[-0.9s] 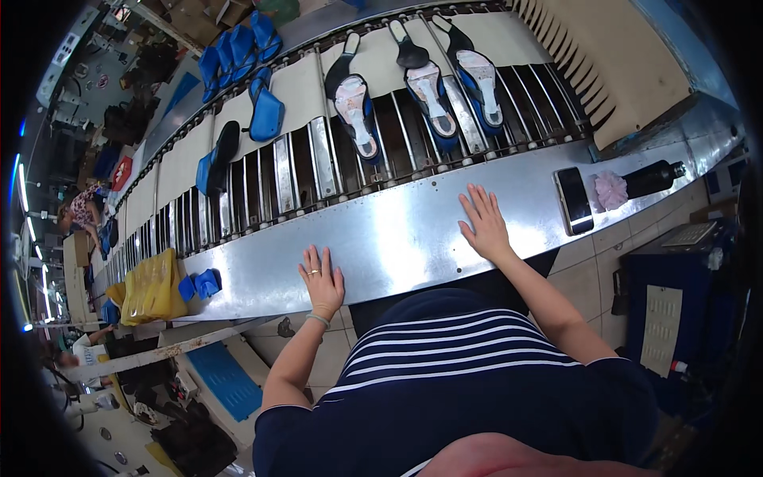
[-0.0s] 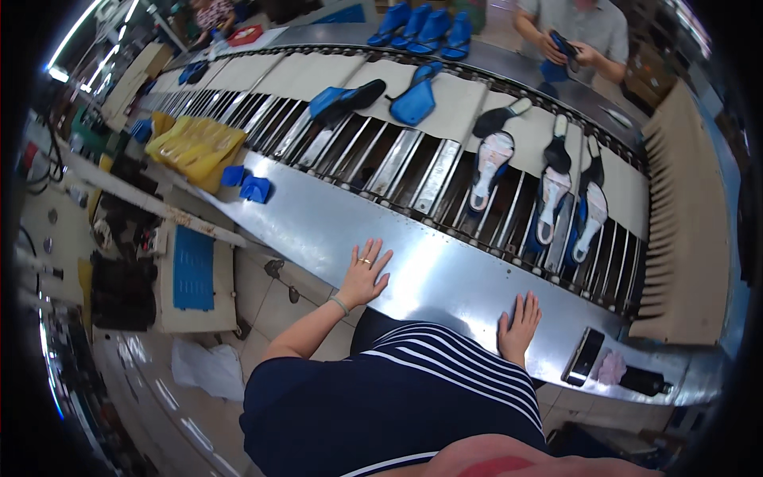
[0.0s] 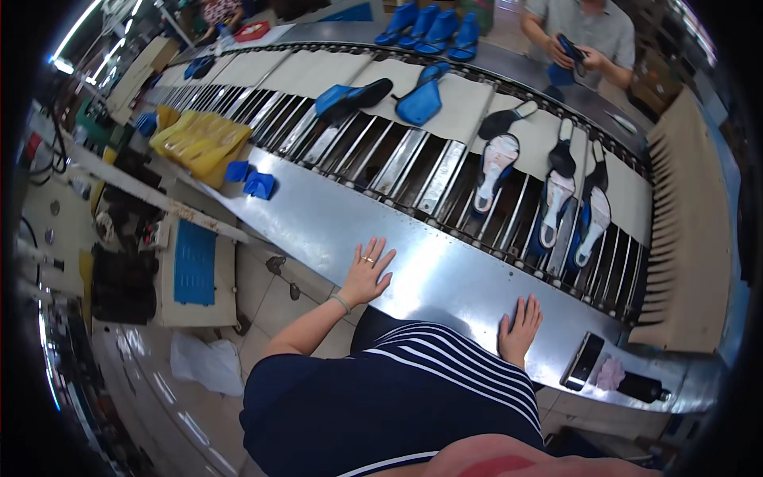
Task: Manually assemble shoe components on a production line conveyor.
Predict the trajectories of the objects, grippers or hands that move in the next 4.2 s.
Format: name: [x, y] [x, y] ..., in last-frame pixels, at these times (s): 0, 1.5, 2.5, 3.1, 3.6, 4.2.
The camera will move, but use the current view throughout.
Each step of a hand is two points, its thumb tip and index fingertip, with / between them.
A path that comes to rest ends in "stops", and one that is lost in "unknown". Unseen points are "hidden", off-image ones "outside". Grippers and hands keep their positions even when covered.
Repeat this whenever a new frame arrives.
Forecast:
left hand: [390, 276]/[394, 252] [393, 279]/[397, 256] [392, 281]/[397, 256] [393, 281]/[399, 257] [439, 240]/[442, 219] [475, 133]/[471, 134]
right hand: [507, 318]/[522, 299] [511, 321]/[526, 302] [510, 322]/[526, 304] [511, 322]/[527, 304] [518, 298]/[524, 291] [486, 266]/[489, 279]

